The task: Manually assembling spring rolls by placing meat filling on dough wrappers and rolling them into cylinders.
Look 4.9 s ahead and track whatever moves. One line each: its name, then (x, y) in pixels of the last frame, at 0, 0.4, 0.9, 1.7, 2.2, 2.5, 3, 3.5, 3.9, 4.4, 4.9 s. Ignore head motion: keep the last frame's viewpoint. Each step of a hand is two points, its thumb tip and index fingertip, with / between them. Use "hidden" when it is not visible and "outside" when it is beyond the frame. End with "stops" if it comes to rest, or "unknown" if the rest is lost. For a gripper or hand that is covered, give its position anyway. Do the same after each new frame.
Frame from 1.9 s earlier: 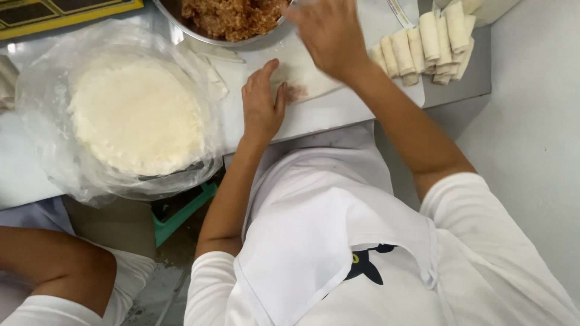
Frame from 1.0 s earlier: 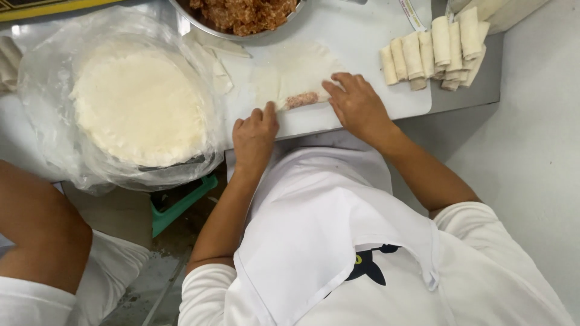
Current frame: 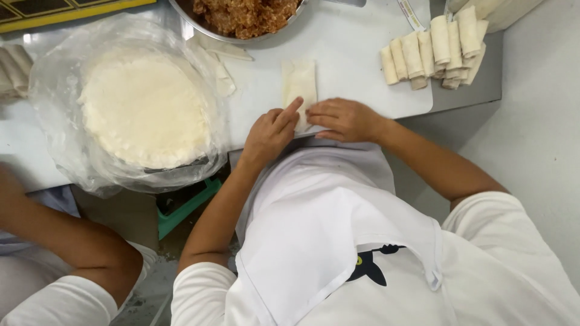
spring roll wrapper with filling: (300, 92) (297, 96) (297, 90) (298, 89) (298, 93) (300, 86) (299, 81) (302, 65) (374, 85) (371, 64) (371, 64)
left hand: (294, 121)/(298, 113) (290, 120)/(300, 110) (290, 119)/(295, 109) (290, 115)/(291, 108) (295, 87)/(293, 84) (298, 98)/(298, 90) (288, 85)/(291, 79) (305, 75)/(292, 49) (343, 104)/(354, 84) (214, 120)/(179, 93) (162, 129)/(161, 119)
right hand: (311, 129)/(302, 111) (290, 102)/(282, 64) (312, 94)/(313, 58) (307, 118)/(305, 110) (301, 87)/(298, 79) (304, 101)/(304, 82) (310, 87)/(309, 78) (301, 73)/(307, 41) (365, 100)/(376, 87) (389, 98)/(402, 76) (313, 132)/(310, 92)

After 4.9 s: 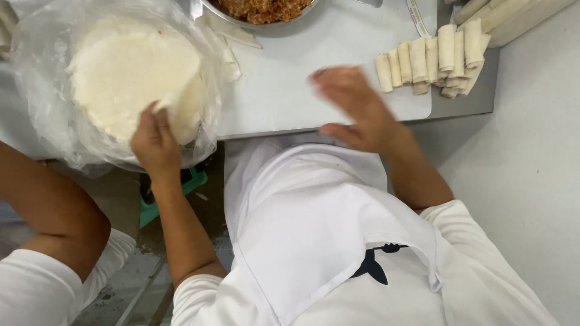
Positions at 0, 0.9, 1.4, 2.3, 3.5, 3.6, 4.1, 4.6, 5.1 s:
spring roll wrapper: (138, 81) (299, 71) (309, 71) (328, 78) (311, 104) (314, 115) (319, 92) (312, 95) (360, 62)
spring roll wrapper: hidden hidden hidden hidden hidden hidden (267, 95) (143, 91) (141, 85)
left hand: (163, 113)/(162, 103) (328, 107)/(322, 84) (321, 90)/(327, 82) (303, 106)/(298, 91) (299, 92)/(295, 91) (304, 91)/(298, 89) (242, 82)/(250, 85) (133, 97)/(92, 85) (311, 54)/(340, 51)
right hand: (327, 128)/(329, 88) (342, 83)/(343, 82) (326, 97)/(336, 77) (344, 79)/(347, 81) (325, 91)/(319, 91) (322, 95)/(314, 94) (349, 57)/(344, 66) (339, 71)/(342, 79) (381, 101)/(380, 88)

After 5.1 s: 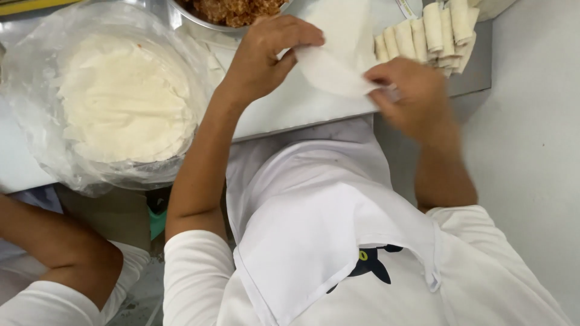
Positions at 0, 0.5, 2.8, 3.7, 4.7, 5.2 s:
spring roll wrapper: (337, 50) (296, 74) (299, 73) (299, 73) (298, 73) (298, 66)
portion of meat filling: hidden hidden hidden (302, 106) (311, 107) (304, 93)
left hand: (290, 48)/(316, 41) (285, 111)/(288, 102) (304, 104)/(301, 87) (301, 119)/(287, 84) (310, 116)/(303, 91) (285, 91)/(291, 79)
right hand: (366, 87)/(364, 74) (302, 80)/(301, 57) unknown

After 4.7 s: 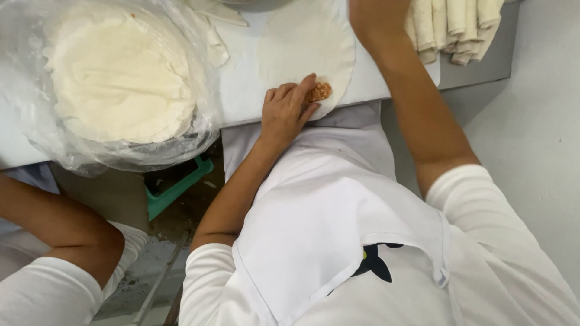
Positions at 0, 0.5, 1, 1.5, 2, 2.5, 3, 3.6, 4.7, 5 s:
spring roll wrapper: (306, 54) (307, 46) (299, 43) (299, 42) (307, 41) (309, 37) (314, 39) (300, 39) (303, 71) (303, 70)
portion of meat filling: (318, 92) (311, 77) (306, 76) (299, 71) (313, 72) (313, 73) (317, 70) hidden hidden hidden
left hand: (316, 101)/(310, 75) (291, 73)/(298, 60) (298, 82)/(297, 70) (265, 89)/(275, 80) (301, 77)/(303, 66) (301, 81)/(306, 77) (303, 79)/(311, 68) (297, 83)/(305, 68) (290, 111)/(305, 104) (294, 107)/(304, 100)
right hand: outside (356, 60)/(339, 62) (318, 74)/(316, 64) (329, 75)/(317, 54) (331, 72)/(316, 67) (333, 74)/(321, 68) (328, 76)/(322, 65) (307, 88)/(303, 67) (309, 47)/(317, 5) (317, 68)/(322, 36)

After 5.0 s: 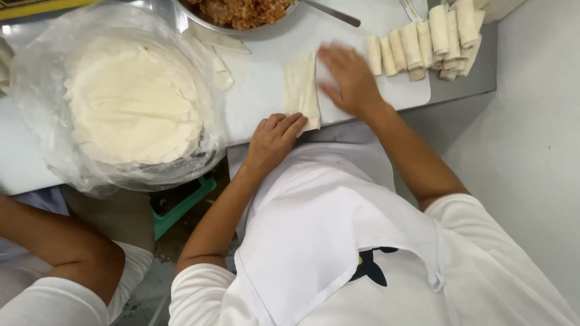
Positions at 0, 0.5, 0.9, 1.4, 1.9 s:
spring roll wrapper: (302, 91) (301, 83) (302, 83) (302, 79) (303, 73)
left hand: (295, 124)/(303, 118) (296, 114)/(292, 106) (295, 96)/(296, 93) (300, 99)/(301, 90) (290, 68)/(288, 70)
right hand: (315, 88)/(318, 59) (308, 112)/(307, 104) (305, 99)/(301, 85) (304, 101)/(305, 93) (309, 74)/(313, 51)

